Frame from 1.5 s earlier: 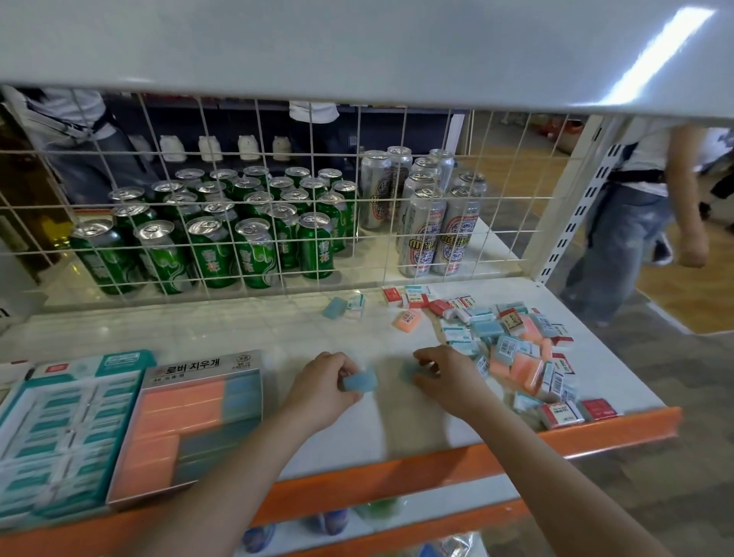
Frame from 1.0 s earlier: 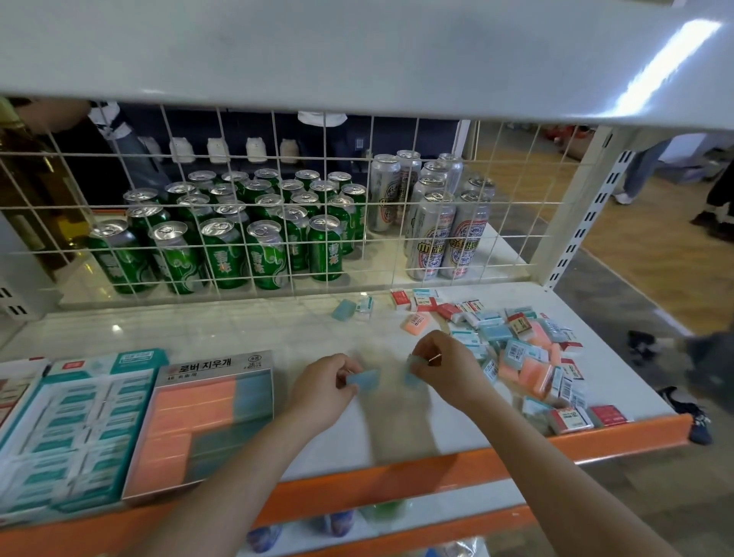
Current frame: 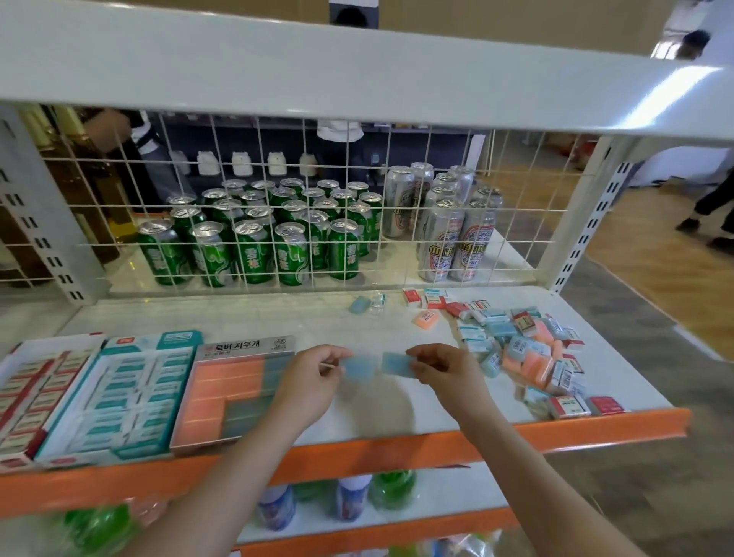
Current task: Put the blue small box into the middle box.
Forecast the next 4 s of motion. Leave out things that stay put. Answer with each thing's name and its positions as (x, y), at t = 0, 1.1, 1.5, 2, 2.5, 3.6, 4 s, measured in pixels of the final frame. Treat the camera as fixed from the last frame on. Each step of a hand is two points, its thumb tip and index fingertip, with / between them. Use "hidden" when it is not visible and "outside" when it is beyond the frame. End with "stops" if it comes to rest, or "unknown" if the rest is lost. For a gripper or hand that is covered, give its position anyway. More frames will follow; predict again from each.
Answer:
translucent blue eraser: (358, 366) (239, 405) (246, 405) (248, 406) (246, 406) stops
translucent blue eraser: (398, 364) (286, 397) (279, 401) stops
left hand: (340, 365)/(356, 355) (222, 395)/(227, 383) (231, 393)/(235, 388) (240, 403)/(242, 381) (244, 404)/(249, 367) (378, 349)/(379, 347) (418, 336)/(418, 319)
right hand: (414, 364)/(406, 354) (297, 380)/(294, 372) (288, 385)/(289, 372) (284, 387)/(286, 373) (274, 393)/(280, 381) (444, 350)/(436, 339) (477, 342)/(476, 342)

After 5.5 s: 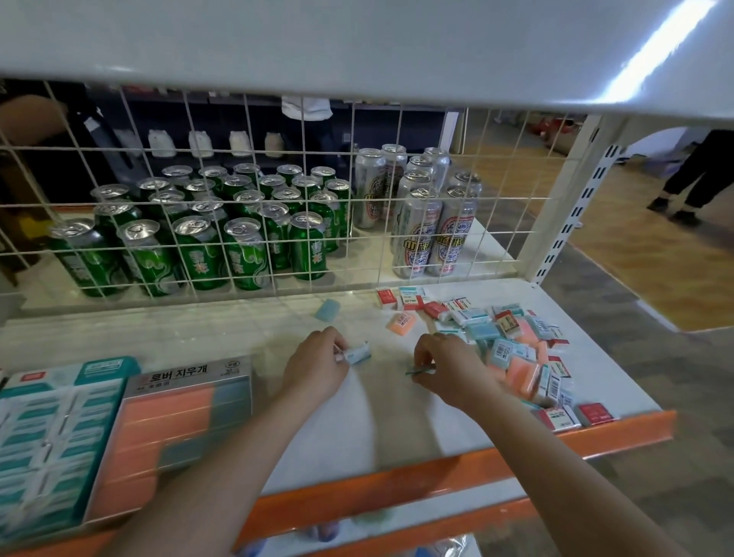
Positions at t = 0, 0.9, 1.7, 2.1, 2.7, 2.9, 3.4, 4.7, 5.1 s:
small blue and white box: (356, 354) (361, 372) (350, 373) (315, 398) (123, 440) (44, 463) (4, 475) (20, 460) hidden
small blue and white box: (421, 370) (419, 381) (401, 374) (379, 402) (192, 424) (107, 452) (59, 461) (79, 441) hidden
left hand: (344, 356)/(345, 349) (349, 372)/(348, 365) (325, 377)/(336, 366) (288, 397)/(298, 387) (64, 448)/(87, 422) outside outside (10, 467)/(36, 433) (166, 387)/(177, 377)
right hand: (415, 369)/(418, 359) (410, 387)/(409, 369) (415, 378)/(421, 372) (396, 400)/(401, 398) (218, 421)/(213, 418) (139, 438)/(128, 428) (69, 456)/(74, 439) (72, 438)/(69, 420) (271, 372)/(263, 360)

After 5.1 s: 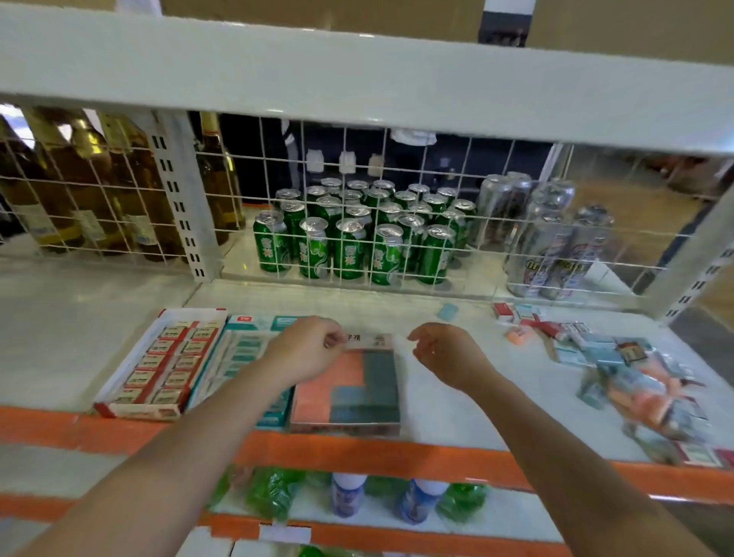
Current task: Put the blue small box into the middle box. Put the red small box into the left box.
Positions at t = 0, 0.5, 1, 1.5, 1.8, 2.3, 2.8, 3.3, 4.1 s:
small red and white box: (528, 318) (528, 318) (528, 318) (528, 318) (532, 322) (499, 338) (474, 366) (467, 366) (469, 359)
small red and white box: (549, 328) (549, 328) (549, 328) (554, 329) (561, 330) (542, 344) (525, 376) (516, 378) (515, 357)
left hand: (345, 341)/(348, 336) (475, 369)/(474, 371) (513, 345)/(499, 311) (541, 338)/(522, 300) (538, 335)/(521, 331) (516, 350)/(493, 343) (476, 366)/(469, 361) (468, 366)/(460, 357) (452, 358)/(466, 351)
right hand: (417, 349)/(408, 338) (537, 384)/(522, 375) (570, 348)/(568, 327) (553, 321)/(565, 335) (569, 334)/(569, 336) (549, 347)/(544, 338) (519, 375)/(521, 370) (513, 377)/(512, 364) (529, 358)/(522, 345)

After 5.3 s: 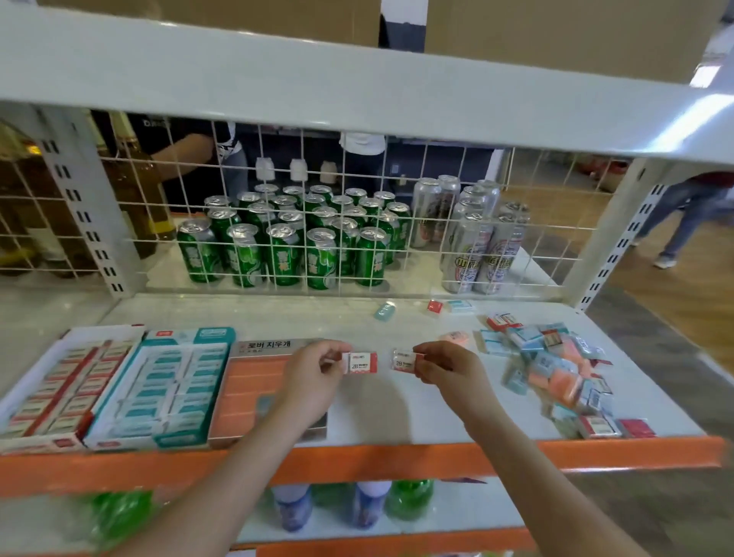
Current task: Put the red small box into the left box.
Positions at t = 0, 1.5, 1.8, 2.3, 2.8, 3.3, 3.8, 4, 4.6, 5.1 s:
small red and white box: (360, 362) (74, 335) (80, 335) (87, 341) hidden hidden hidden hidden hidden hidden
small red and white box: (405, 361) (114, 331) (113, 333) (111, 338) hidden hidden hidden hidden hidden hidden
small blue and white box: (497, 347) (497, 347) (497, 347) (497, 347) (497, 347) (497, 347) (497, 347) (497, 347) (497, 342) (453, 360)
small blue and white box: hidden hidden hidden hidden hidden hidden hidden hidden (520, 333) (497, 333)
left hand: (342, 360)/(354, 348) (58, 322)/(70, 316) (67, 317)/(78, 315) (89, 337)/(105, 335) (144, 330)/(158, 329) (312, 351)/(320, 351) (416, 358)/(416, 355) (451, 354)/(453, 348) (493, 356)/(495, 346) (458, 361)/(453, 358)
right hand: (417, 364)/(413, 352) (123, 314)/(127, 308) (122, 314)/(129, 311) (111, 338)/(126, 345) (205, 324)/(204, 314) (371, 366)/(362, 356) (487, 364)/(479, 351) (526, 351)/(515, 331) (526, 340)/(514, 324) (503, 344)/(504, 331)

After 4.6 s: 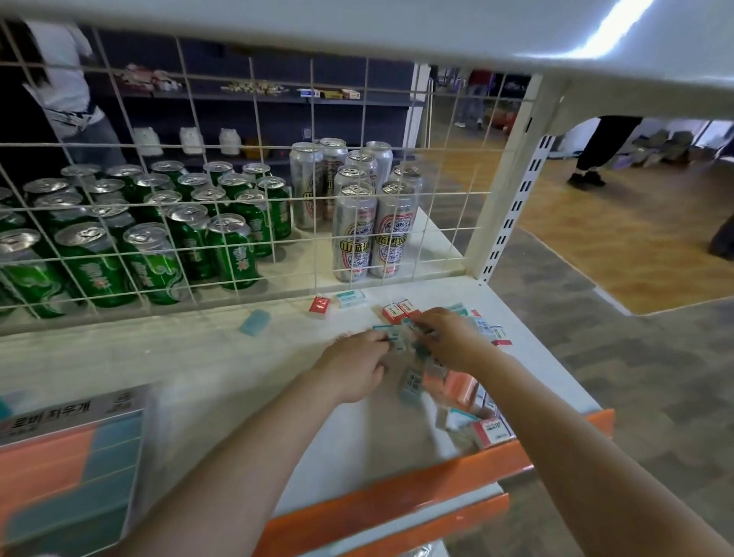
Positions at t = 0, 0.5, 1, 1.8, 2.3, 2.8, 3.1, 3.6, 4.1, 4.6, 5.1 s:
small blue and white box: (391, 340) (338, 375) (291, 390) (298, 417) (274, 417) (288, 394) (282, 402) (292, 420) (285, 399) (266, 419) (193, 419)
small blue and white box: (415, 326) (385, 334) (360, 385) (354, 410) (338, 408) (367, 441) (369, 445) (375, 427) (343, 394) (333, 407) (268, 405)
left hand: (384, 361)/(389, 346) (339, 379)/(339, 372) (290, 396)/(285, 381) (306, 420)/(307, 401) (270, 422)/(274, 408) (287, 389)/(292, 385) (271, 379)/(275, 364) (272, 417)/(274, 415) (249, 394)/(263, 385) (232, 411)/(246, 402) (155, 417)/(169, 409)
right hand: (421, 335)/(410, 315) (393, 347)/(395, 328) (356, 388)/(350, 370) (353, 418)/(354, 386) (334, 408)/(333, 395) (352, 416)/(346, 399) (354, 444)/(346, 397) (368, 416)/(377, 396) (367, 385)/(349, 368) (348, 397)/(331, 383) (290, 394)/(272, 382)

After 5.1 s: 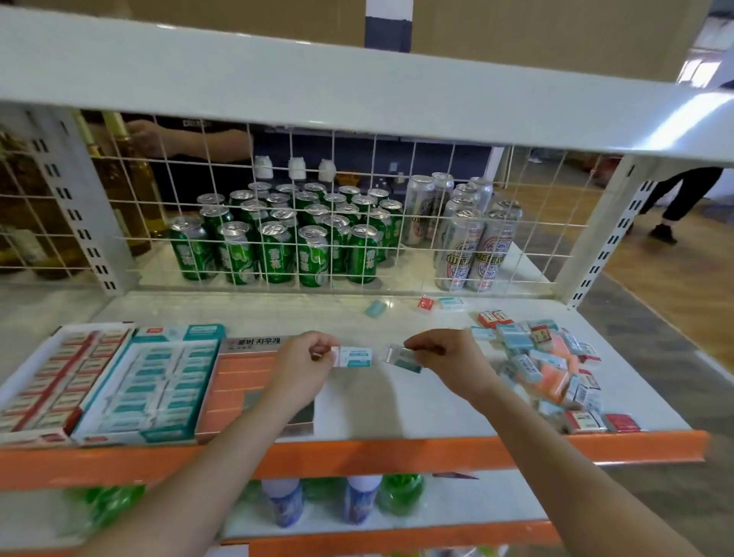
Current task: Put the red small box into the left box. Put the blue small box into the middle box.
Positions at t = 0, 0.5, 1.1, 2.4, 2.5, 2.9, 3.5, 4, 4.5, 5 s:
small blue and white box: (353, 357) (236, 356) (128, 376) (117, 425) (117, 425) hidden hidden hidden hidden hidden
small blue and white box: (404, 358) (283, 355) (184, 379) (162, 420) (165, 419) hidden hidden hidden hidden hidden
blue eraser with label: (509, 372) (509, 372) (509, 372) (509, 372) (509, 372) (509, 372) (509, 372) (509, 372) (500, 377) (473, 366)
blue eraser with label: (525, 368) (525, 368) (525, 368) (525, 368) (525, 368) (525, 368) (525, 368) (525, 368) (535, 363) (540, 371)
left hand: (330, 351)/(342, 346) (212, 348)/(226, 340) (105, 360)/(122, 352) (130, 421)/(135, 418) (132, 423)/(130, 423) (178, 397)/(190, 390) (382, 386)/(386, 384) (479, 387)/(479, 358) (501, 383)/(492, 376) (488, 376)/(477, 369)
right hand: (421, 353)/(407, 343) (306, 347)/(293, 342) (205, 364)/(191, 363) (159, 420)/(165, 406) (160, 421)/(166, 407) (230, 386)/(229, 374) (440, 390)/(430, 382) (530, 376)/(529, 359) (537, 371)/(542, 349) (538, 379)/(541, 354)

